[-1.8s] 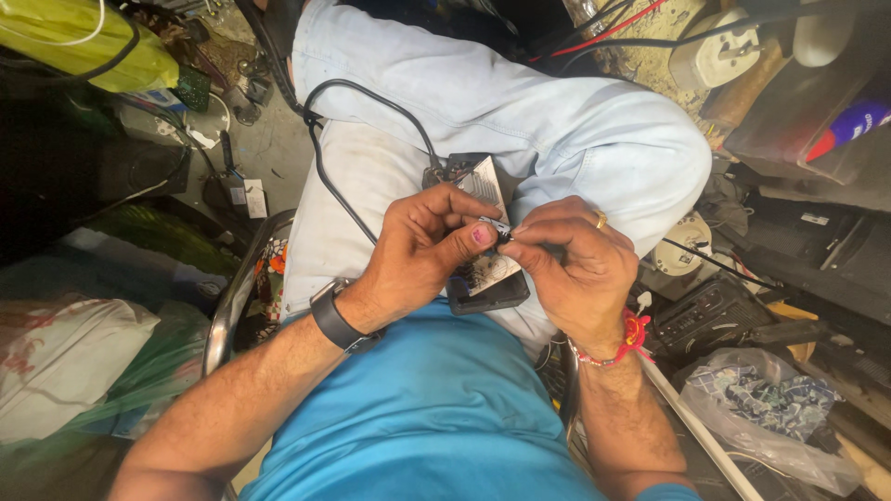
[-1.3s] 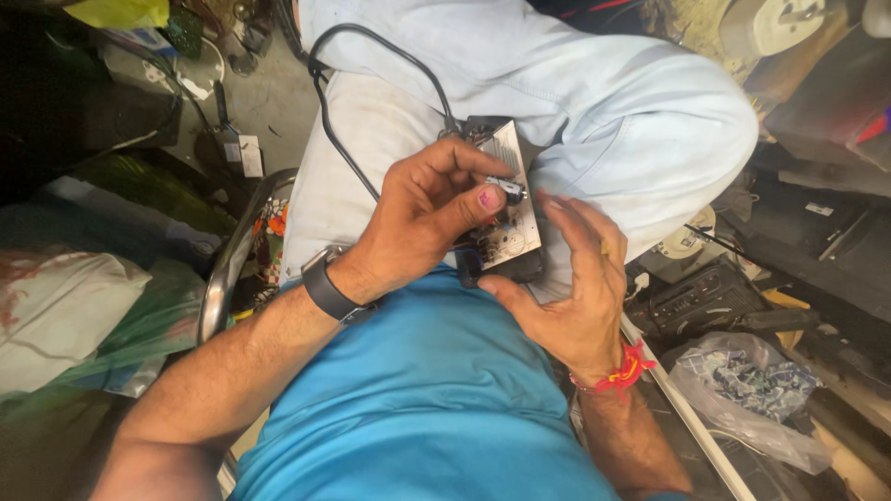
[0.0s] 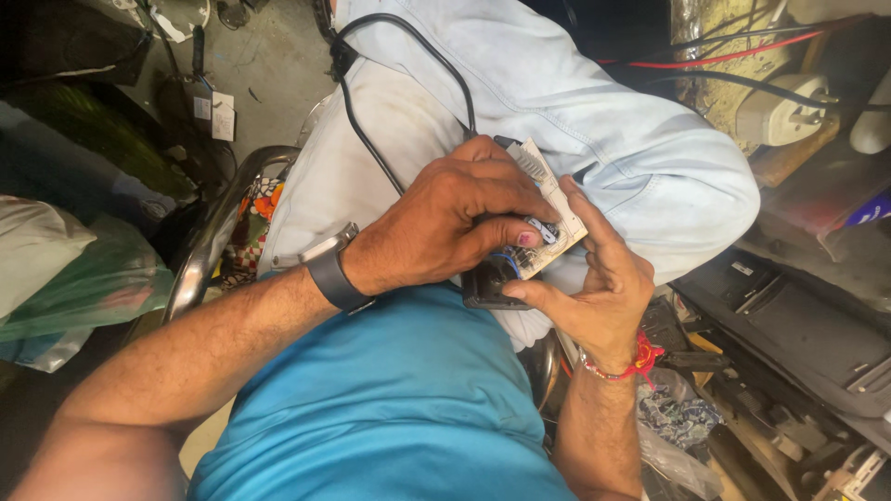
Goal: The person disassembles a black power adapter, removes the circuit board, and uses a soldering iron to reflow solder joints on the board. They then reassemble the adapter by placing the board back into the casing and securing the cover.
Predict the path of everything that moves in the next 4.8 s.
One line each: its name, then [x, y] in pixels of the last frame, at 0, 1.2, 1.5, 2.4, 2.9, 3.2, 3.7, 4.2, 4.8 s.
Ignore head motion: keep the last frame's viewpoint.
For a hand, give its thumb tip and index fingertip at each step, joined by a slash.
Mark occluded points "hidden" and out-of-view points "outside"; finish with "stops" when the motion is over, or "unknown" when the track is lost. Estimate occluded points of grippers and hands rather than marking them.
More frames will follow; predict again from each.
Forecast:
small cylindrical capacitor: [543, 230] [549, 231] [551, 232] hidden hidden hidden [566, 231] [544, 254] [544, 257]
left hand: [534, 240]/[550, 216] [539, 241]/[556, 217] [541, 241]/[556, 217] [516, 254]/[554, 215] [517, 252]/[551, 215] [527, 249]/[557, 212] [533, 240]/[573, 217] [537, 257]/[553, 242] [534, 257]/[547, 245]
right hand: [503, 289]/[572, 188] [507, 291]/[578, 185] [507, 291]/[576, 185] [494, 285]/[572, 186] [494, 285]/[570, 185] [503, 287]/[586, 180] [510, 286]/[599, 186] [546, 271]/[566, 262] [543, 262]/[563, 261]

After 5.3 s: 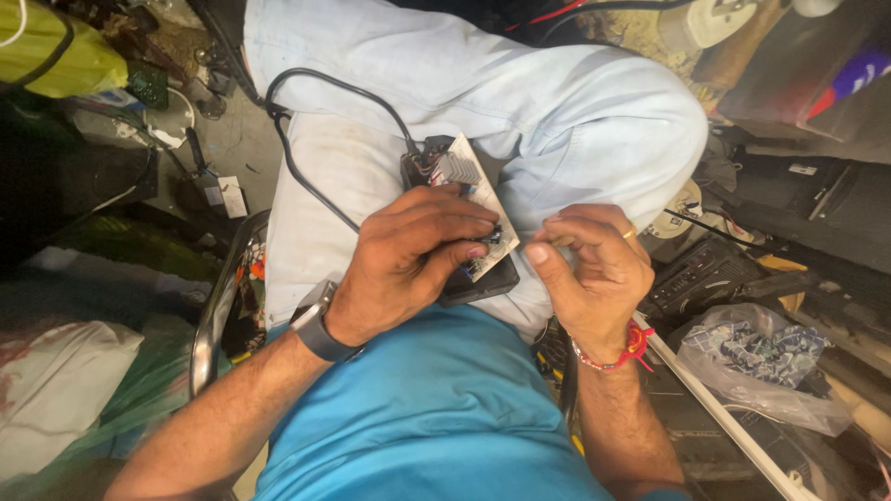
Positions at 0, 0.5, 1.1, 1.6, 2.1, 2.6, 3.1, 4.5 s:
small cylindrical capacitor: [491, 234] [487, 229] [487, 247] [488, 250] [489, 247] [484, 245] [416, 207] [349, 107]
green and white circuit board: [473, 203] [476, 205] [471, 206] [472, 207] [472, 206] [467, 201] [427, 185] [404, 136]
left hand: [479, 248]/[483, 227] [475, 250]/[480, 225] [476, 269]/[478, 243] [477, 268]/[479, 244] [480, 265]/[479, 236] [476, 261]/[474, 232] [432, 256]/[400, 177] [350, 135]/[352, 82]
right hand: [530, 242]/[549, 223] [539, 240]/[556, 222] [510, 256]/[531, 226] [495, 271]/[514, 224] [492, 268]/[513, 221] [486, 263]/[509, 217] [432, 224]/[447, 167] [725, 315]/[728, 295]

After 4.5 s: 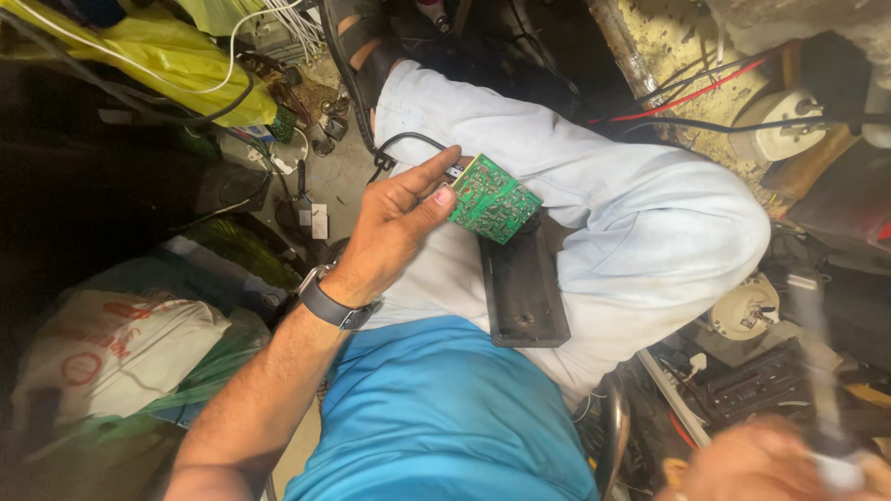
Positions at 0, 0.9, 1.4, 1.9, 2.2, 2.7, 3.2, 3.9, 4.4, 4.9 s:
small cylindrical capacitor: [454, 171] [455, 170] [455, 166] [454, 166] [453, 165] [455, 170] [469, 195] [550, 249] hidden hidden
green and white circuit board: [493, 199] [491, 199] [491, 196] [492, 197] [491, 196] [492, 200] [498, 208] [542, 233] [547, 238] [539, 238]
gray-handled soldering iron: [833, 443] [535, 288] [528, 285] [528, 286] [527, 285] [527, 289] [569, 317] [700, 357] [843, 363] [813, 271]
left hand: [451, 193]/[460, 151] [450, 186]/[461, 148] [449, 183]/[460, 146] [448, 183]/[459, 146] [447, 183]/[458, 148] [448, 188]/[459, 149] [467, 223]/[464, 166] [544, 276]/[545, 212] [556, 277]/[573, 222] [560, 283]/[573, 225]
right hand: [793, 428]/[799, 409] [537, 324]/[555, 300] [525, 321]/[540, 305] [525, 323]/[540, 306] [524, 320]/[539, 303] [526, 325]/[540, 307] [576, 354]/[586, 347] [749, 397]/[729, 371] outside outside

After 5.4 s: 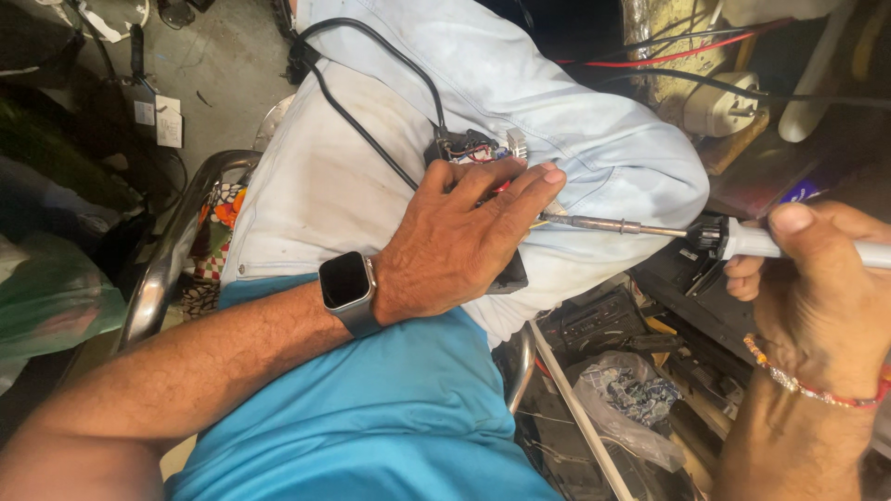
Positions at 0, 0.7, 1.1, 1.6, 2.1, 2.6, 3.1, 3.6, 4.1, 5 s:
small cylindrical capacitor: hidden hidden hidden hidden [431, 66] [441, 168] [450, 262] [402, 260] [410, 261] [319, 105]
green and white circuit board: [504, 177] [505, 174] [511, 170] [507, 137] [461, 123] [435, 160] [455, 217] [440, 214] [446, 214] [392, 137]
gray-handled soldering iron: [710, 237] [707, 249] [715, 264] [722, 287] [550, 252] [557, 289] [597, 276] [513, 222] [493, 224] [494, 240]
left hand: [515, 224]/[549, 169] [515, 223]/[552, 172] [511, 224]/[557, 174] [483, 166]/[508, 79] [417, 96]/[428, 22] [393, 205]/[415, 100] [401, 276]/[443, 197] [397, 284]/[404, 230] [401, 285]/[410, 246] [327, 139]/[327, 98]
right hand: [791, 222]/[776, 257] [783, 236]/[770, 260] [810, 283]/[780, 297] [783, 305]/[742, 311] [597, 288]/[576, 268] [598, 317]/[582, 303] [645, 348]/[623, 295] [524, 313]/[530, 242] [482, 303]/[505, 240] [513, 280]/[535, 244]

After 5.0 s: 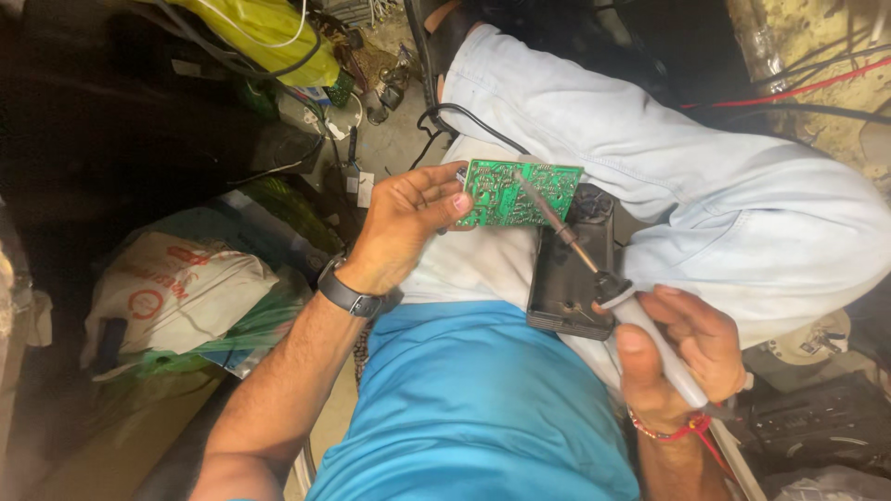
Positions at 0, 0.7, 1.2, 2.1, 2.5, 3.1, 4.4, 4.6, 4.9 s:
small cylindrical capacitor: [461, 175] [470, 176] [471, 176] [472, 175] [474, 175] [476, 171] [478, 179] hidden hidden
green and white circuit board: [519, 195] [530, 196] [530, 195] [531, 195] [532, 194] [536, 194] [540, 198] stops
gray-handled soldering iron: [611, 288] [564, 290] [563, 288] [566, 285] [568, 284] [570, 283] stops
left hand: [465, 201]/[469, 169] [473, 198]/[482, 173] [474, 198]/[483, 173] [476, 195]/[486, 172] [476, 197]/[486, 172] [480, 196]/[485, 169] [483, 200]/[489, 175] [483, 199]/[490, 173] [483, 199]/[495, 178]
right hand: [630, 329]/[661, 294] [570, 322]/[588, 309] [569, 319]/[587, 305] [571, 318]/[591, 301] [572, 318]/[593, 298] [573, 317]/[594, 298] [577, 320]/[595, 308] stops

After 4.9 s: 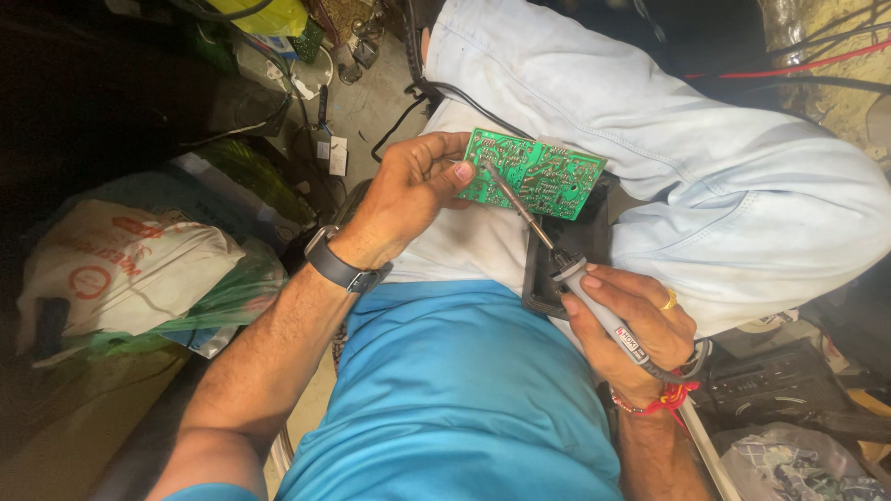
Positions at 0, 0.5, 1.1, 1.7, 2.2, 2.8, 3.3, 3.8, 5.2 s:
gray-handled soldering iron: [565, 263] [569, 265] [566, 261] [560, 265] [568, 268] outside hidden hidden [655, 268]
left hand: [469, 168]/[482, 145] [473, 170]/[486, 145] [467, 169]/[484, 147] [468, 167]/[480, 146] [467, 165]/[479, 144] [427, 178]/[441, 149] [454, 164]/[466, 133] [454, 162]/[471, 131] [357, 0]/[363, 2]
right hand: [569, 295]/[588, 280] [573, 297]/[596, 281] [568, 296]/[591, 278] [564, 300]/[582, 284] [577, 302]/[600, 284] outside unknown

